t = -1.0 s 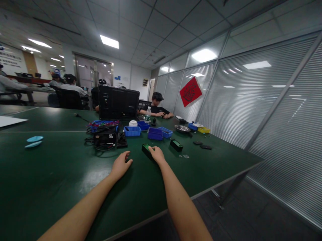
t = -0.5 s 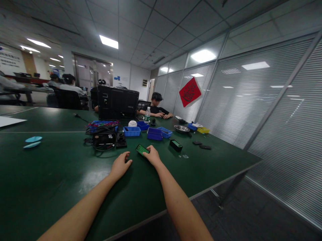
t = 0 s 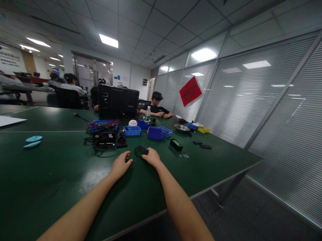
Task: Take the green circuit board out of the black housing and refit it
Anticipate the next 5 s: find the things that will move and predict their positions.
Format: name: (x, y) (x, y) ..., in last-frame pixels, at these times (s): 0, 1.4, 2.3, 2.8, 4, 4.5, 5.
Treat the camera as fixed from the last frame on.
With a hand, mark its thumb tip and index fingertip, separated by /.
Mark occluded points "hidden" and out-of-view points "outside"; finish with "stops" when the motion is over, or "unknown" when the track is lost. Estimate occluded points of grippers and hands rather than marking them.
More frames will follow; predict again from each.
black housing: (142, 152) (148, 149) (132, 154) (129, 154) (109, 156) (77, 162) (61, 158)
left hand: (131, 160)/(131, 153) (131, 160)/(131, 153) (133, 159)/(129, 148) (129, 159)/(130, 150) (111, 162)/(97, 151) (81, 166)/(58, 157) (67, 156)/(41, 157)
right hand: (143, 156)/(145, 152) (147, 152)/(152, 150) (137, 152)/(135, 152) (138, 155)/(134, 155) (149, 149)/(146, 150) stops

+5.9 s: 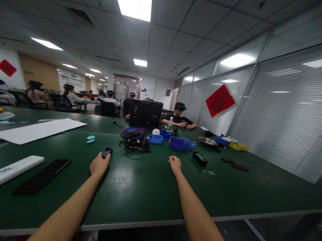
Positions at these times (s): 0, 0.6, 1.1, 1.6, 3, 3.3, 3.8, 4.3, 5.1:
black housing: (106, 154) (121, 158) (148, 160) (163, 162) (158, 162) (160, 167) (160, 167) (162, 168) (163, 171)
left hand: (110, 153)/(102, 153) (123, 159)/(118, 157) (150, 164)/(145, 158) (160, 170)/(159, 158) (153, 164)/(150, 151) (154, 167)/(157, 160) (158, 165)/(155, 154) (160, 170)/(157, 159) (158, 173)/(159, 161)
right hand: (171, 158)/(169, 158) (171, 159)/(168, 159) (170, 158)/(168, 159) (169, 156)/(167, 157) (163, 157)/(160, 162) (164, 162)/(161, 169) (178, 155)/(180, 157) (173, 163)/(175, 158) (172, 164)/(174, 159)

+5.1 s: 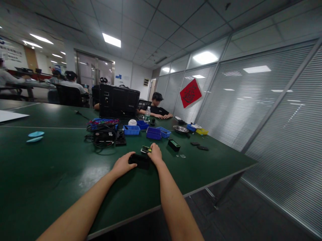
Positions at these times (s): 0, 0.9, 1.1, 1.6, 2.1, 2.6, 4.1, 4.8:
black housing: (139, 161) (139, 159) (138, 158) (138, 159) (138, 159) (137, 158) (146, 150) (150, 148)
green circuit board: (147, 150) (148, 142) (144, 145) (139, 152) (138, 156) (137, 156) hidden hidden
left hand: (135, 165)/(135, 153) (134, 163)/(133, 152) (133, 162)/(132, 152) (133, 162)/(132, 152) (133, 162)/(131, 149) (129, 161)/(134, 152) stops
right hand: (149, 153)/(151, 148) (147, 146)/(149, 141) (145, 147)/(145, 142) (140, 157)/(140, 151) (141, 152)/(140, 153) (138, 157)/(139, 153) (146, 147)/(152, 145) (148, 150)/(154, 146)

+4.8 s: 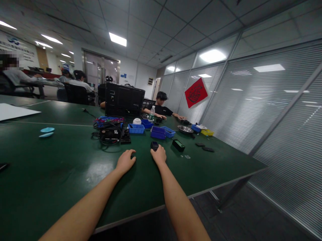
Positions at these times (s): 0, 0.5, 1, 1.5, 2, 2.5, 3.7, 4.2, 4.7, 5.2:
black housing: (154, 147) (154, 150) (152, 149) (136, 153) (134, 154) (81, 153) (58, 153) (100, 154) (139, 150) (159, 146)
left hand: (134, 157)/(135, 153) (134, 158)/(135, 153) (133, 156)/(133, 148) (137, 155)/(129, 144) (134, 158)/(134, 147) (83, 155)/(70, 147) (63, 152)/(47, 148) (101, 155)/(94, 149) (134, 152)/(134, 146) (130, 152)/(132, 151)
right hand: (152, 149)/(159, 145) (157, 145)/(158, 146) (156, 148)/(155, 149) (152, 143)/(150, 148) (152, 143)/(149, 146) (153, 143)/(152, 146) (154, 143)/(153, 145) (150, 144)/(149, 146) (137, 152)/(142, 144) (158, 149)/(163, 147)

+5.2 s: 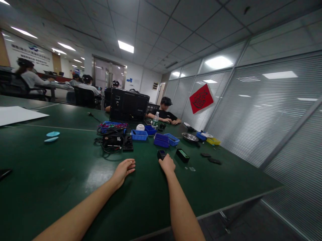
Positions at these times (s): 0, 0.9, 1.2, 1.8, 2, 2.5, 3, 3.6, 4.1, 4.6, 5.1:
black housing: (162, 156) (146, 159) (141, 167) stops
green circuit board: hidden (164, 157) (164, 157) (163, 156) (159, 157) (158, 157) (156, 157) (155, 150) (146, 159) (144, 161) (143, 163)
left hand: (132, 162)/(134, 160) (132, 164)/(133, 159) (129, 166)/(132, 156) (135, 170)/(136, 159) stops
right hand: (160, 159)/(166, 157) (152, 156)/(149, 159) (150, 159)/(149, 165) (163, 156)/(165, 158) (158, 158)/(161, 156) (158, 159)/(160, 157) (156, 159)/(160, 154) (156, 154)/(157, 150) (148, 164)/(147, 157) (146, 166)/(146, 159) (145, 169)/(144, 161)

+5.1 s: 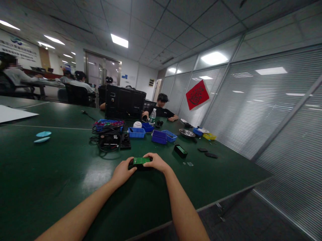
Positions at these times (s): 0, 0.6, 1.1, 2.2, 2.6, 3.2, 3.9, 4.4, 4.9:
black housing: (141, 165) (141, 166) (141, 165) (153, 155) (148, 156) (150, 153) (147, 159) (129, 160) (125, 161)
green circuit board: (142, 161) (142, 162) (142, 162) (153, 152) hidden hidden hidden hidden hidden
left hand: (135, 168)/(134, 158) (135, 168)/(134, 158) (135, 167)/(134, 158) (134, 167)/(133, 158) (133, 167)/(133, 158) (134, 167)/(134, 158) (134, 166)/(134, 158) (133, 165)/(131, 154) (126, 167)/(127, 156)
right hand: (144, 166)/(143, 159) (144, 166)/(142, 158) (144, 170)/(142, 160) (155, 153)/(157, 154) (146, 159)/(150, 154) (152, 157)/(153, 151) (153, 152)/(152, 150) (137, 156)/(136, 158) (143, 157)/(141, 159)

